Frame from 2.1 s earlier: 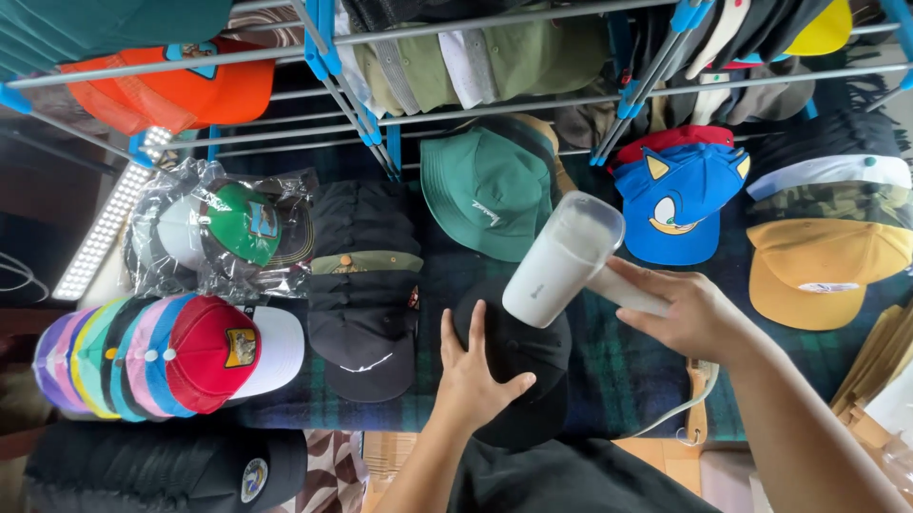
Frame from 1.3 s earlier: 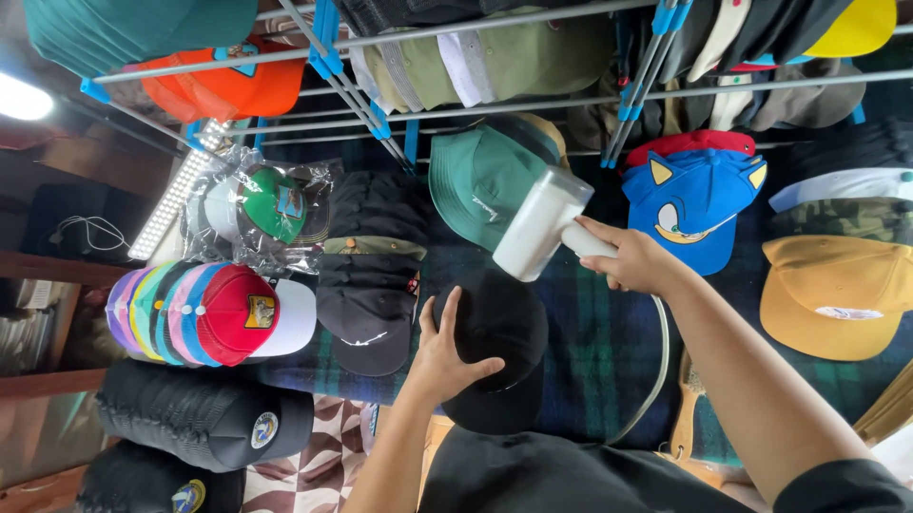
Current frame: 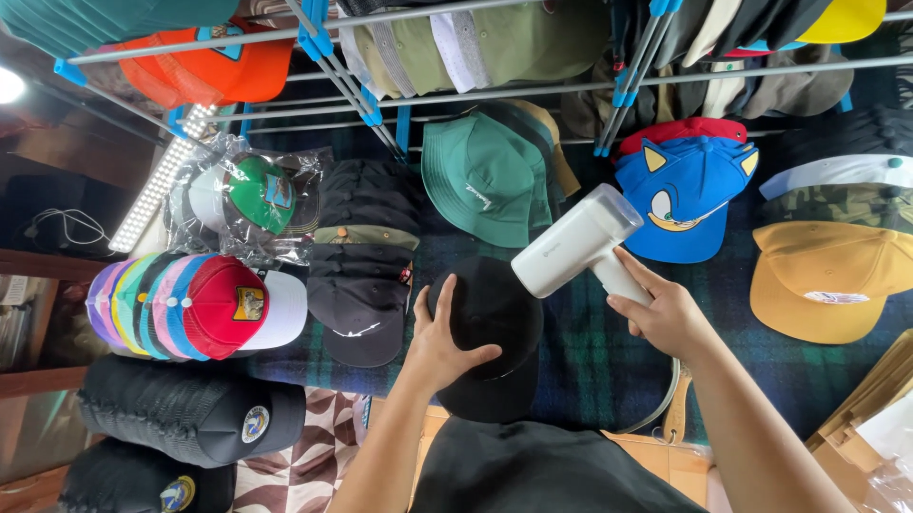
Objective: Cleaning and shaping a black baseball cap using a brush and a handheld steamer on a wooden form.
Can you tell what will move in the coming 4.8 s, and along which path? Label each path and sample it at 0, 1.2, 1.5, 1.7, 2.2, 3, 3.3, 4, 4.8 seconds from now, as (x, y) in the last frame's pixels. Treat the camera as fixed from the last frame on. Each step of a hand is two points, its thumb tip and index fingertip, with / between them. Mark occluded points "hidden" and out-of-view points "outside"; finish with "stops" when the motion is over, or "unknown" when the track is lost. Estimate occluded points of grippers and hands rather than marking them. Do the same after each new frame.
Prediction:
white handheld steamer: (582, 245) (612, 309) (606, 352) (597, 382) (574, 383) (460, 266) (399, 243) (400, 215) (456, 266)
left hand: (503, 352)/(447, 275) (448, 336)/(446, 275) (439, 337)/(445, 276) (434, 339)/(444, 277) (431, 339)/(445, 277) (409, 378)/(422, 331) (405, 379)/(420, 337) (407, 383)/(427, 353) (439, 376)/(443, 356)
right hand: (618, 298)/(620, 248) (603, 370)/(642, 334) (586, 407)/(623, 381) (564, 433)/(607, 411) (532, 451)/(593, 428) (492, 327)/(488, 265) (439, 278)/(422, 231) (430, 227)/(416, 204) (518, 308)/(487, 253)

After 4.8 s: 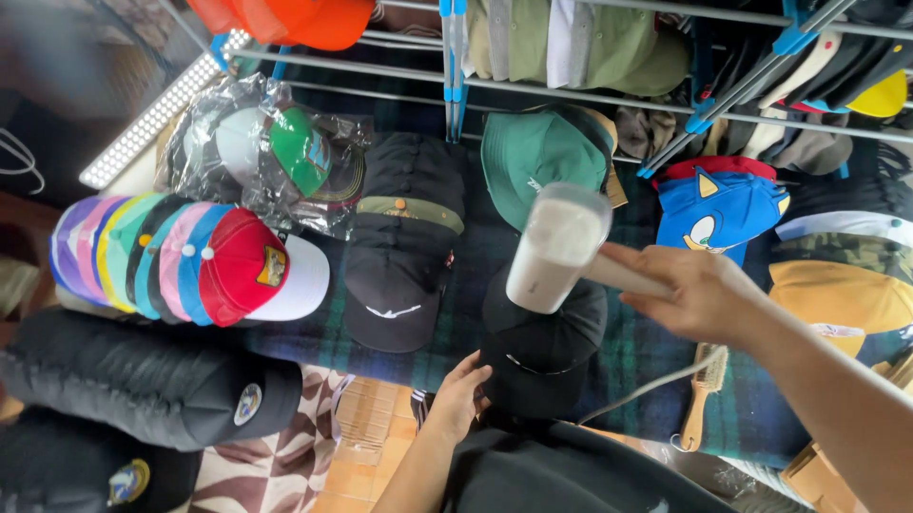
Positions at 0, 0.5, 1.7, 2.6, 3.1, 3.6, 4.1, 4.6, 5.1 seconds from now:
white handheld steamer: (564, 254) (454, 285) (539, 273) (667, 366) (617, 429) (632, 403) (631, 404) (617, 413) (529, 436)
left hand: (489, 367)/(486, 348) (486, 373)/(493, 366) (479, 362)/(476, 347) (478, 341)/(486, 340) (488, 359)/(484, 361) (487, 358)/(481, 368) (486, 357)/(484, 365) (489, 357)/(478, 364) (486, 365)/(481, 372)
right hand: (629, 302)/(603, 244) (529, 297)/(484, 276) (603, 307)/(581, 273) (648, 418)/(671, 392) (578, 464)/(607, 458) (599, 440)/(624, 435) (600, 439)/(622, 432) (578, 453)/(610, 437) (470, 434)/(487, 434)

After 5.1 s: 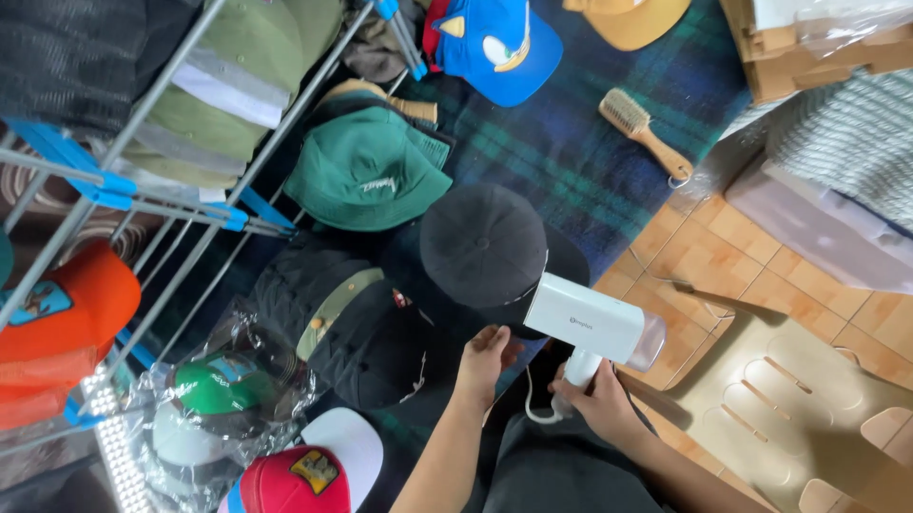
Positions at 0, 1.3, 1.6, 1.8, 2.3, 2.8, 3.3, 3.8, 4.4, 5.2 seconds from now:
white handheld steamer: (591, 326) (534, 361) (579, 340) (593, 331) (568, 320) (576, 268) (590, 239) (616, 259) (606, 250) (549, 360)
left hand: (506, 328)/(510, 336) (430, 325)/(482, 318) (438, 317)/(489, 314) (439, 314)/(494, 309) (506, 319)/(511, 306) (508, 316)/(516, 314) (508, 316)/(516, 321) (504, 318)/(513, 317) (508, 319)/(516, 321) (460, 328)/(506, 316)
right hand: (558, 380)/(568, 362) (533, 391)/(542, 360) (565, 367)/(558, 351) (584, 347)/(564, 347) (582, 323)/(572, 327) (590, 296)/(580, 293) (583, 278)/(599, 241) (605, 302)/(615, 321) (600, 285)/(610, 301) (571, 391)/(572, 372)

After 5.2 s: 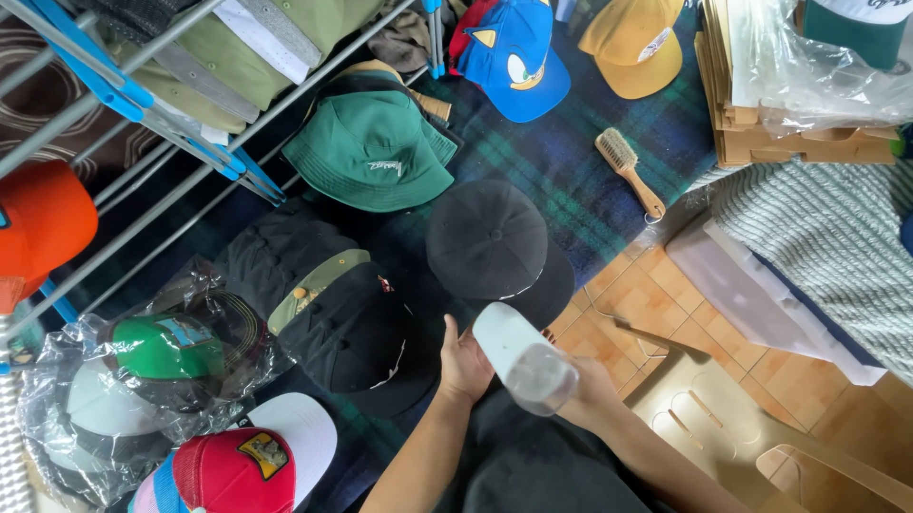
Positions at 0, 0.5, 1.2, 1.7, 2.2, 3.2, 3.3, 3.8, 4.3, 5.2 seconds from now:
white handheld steamer: (525, 359) (516, 367) (626, 280) (599, 179) (501, 112) (420, 192) (442, 166) (560, 181) (448, 221) (527, 347)
left hand: (447, 316)/(492, 312) (430, 328)/(483, 315) (428, 322)/(473, 319) (434, 307)/(459, 306) (451, 321)/(465, 305) (431, 338)/(448, 318) (425, 338)/(444, 318) (430, 312)/(454, 298) (438, 321)/(468, 310) (442, 319)/(476, 310)
right hand: (544, 390)/(544, 374) (540, 393)/(538, 363) (604, 309)/(611, 330) (603, 217)/(611, 226) (529, 138)/(519, 136) (455, 222)/(453, 206) (468, 200)/(466, 185) (561, 223)/(562, 203) (469, 257)/(476, 232) (547, 384)/(537, 334)

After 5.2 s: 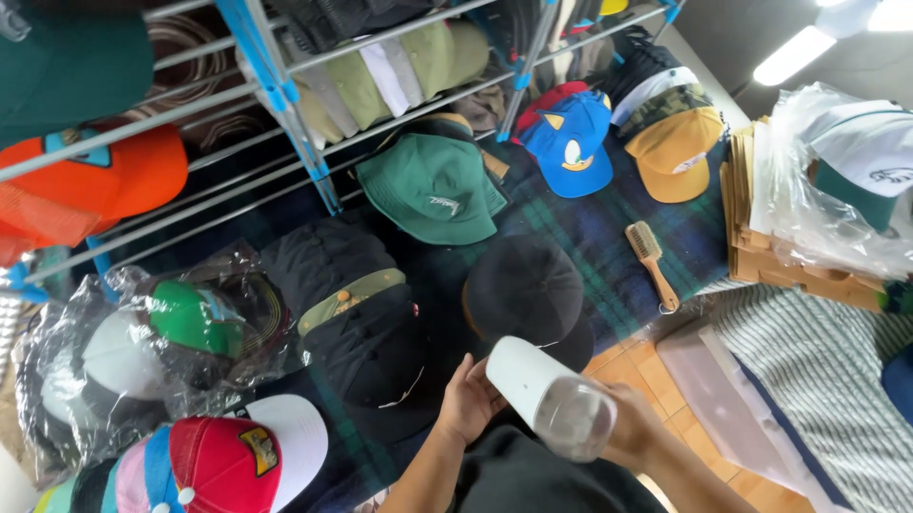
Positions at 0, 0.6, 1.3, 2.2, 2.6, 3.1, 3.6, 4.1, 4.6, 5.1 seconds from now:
white handheld steamer: (551, 398) (618, 386) (651, 274) (569, 228) (563, 234) stops
wooden brush: (651, 265) (651, 265) (651, 265) (651, 265) (651, 265) (670, 238) (617, 258) (580, 234) (580, 209) (622, 325)
left hand: (471, 353)/(502, 353) (482, 349)/(510, 351) (486, 342)/(499, 351) (524, 359)/(515, 353) (531, 361)/(516, 359) (556, 348)/(515, 349) (549, 352)/(506, 347) stops
right hand: (565, 438)/(562, 387) (618, 422)/(624, 373) (645, 306)/(651, 311) (575, 243)/(569, 247) (582, 250)/(573, 259) (666, 278)/(667, 245) (621, 283)/(601, 270) (579, 259)/(558, 248) (586, 236)/(565, 222) (636, 353)/(618, 334)

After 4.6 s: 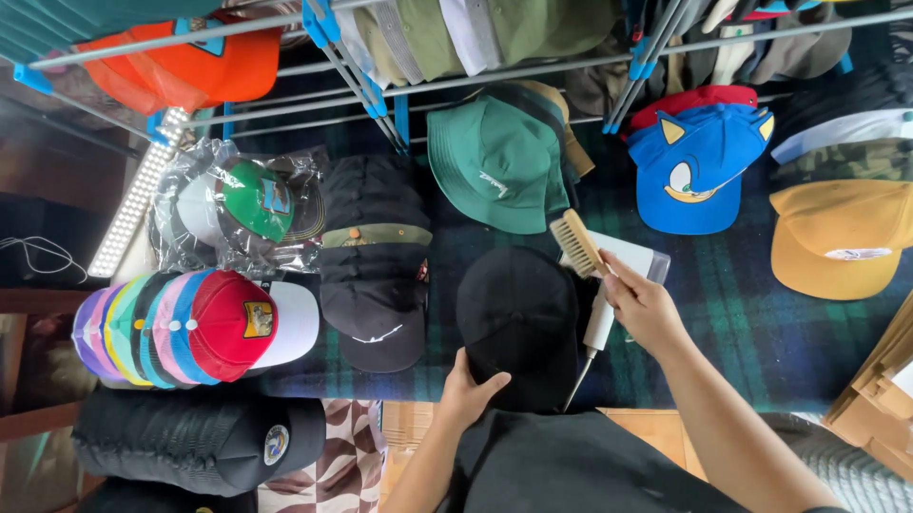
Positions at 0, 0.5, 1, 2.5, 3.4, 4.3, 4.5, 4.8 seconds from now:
wooden brush: (586, 254) (593, 395) (576, 383) (453, 351) (539, 234) (520, 300) (581, 271) (603, 328)
left hand: (507, 375)/(481, 348) (502, 373)/(479, 351) (456, 343)/(490, 350) (415, 344)/(472, 361) (429, 331)/(467, 345) (429, 333)/(463, 343) (431, 331)/(468, 340) (443, 328)/(472, 343)
right hand: (608, 282)/(599, 256) (605, 428)/(603, 398) (571, 419)/(584, 391) (478, 391)/(459, 370) (549, 241)/(541, 235) (562, 309)/(572, 311) (596, 316)/(601, 288) (610, 370)/(615, 341)

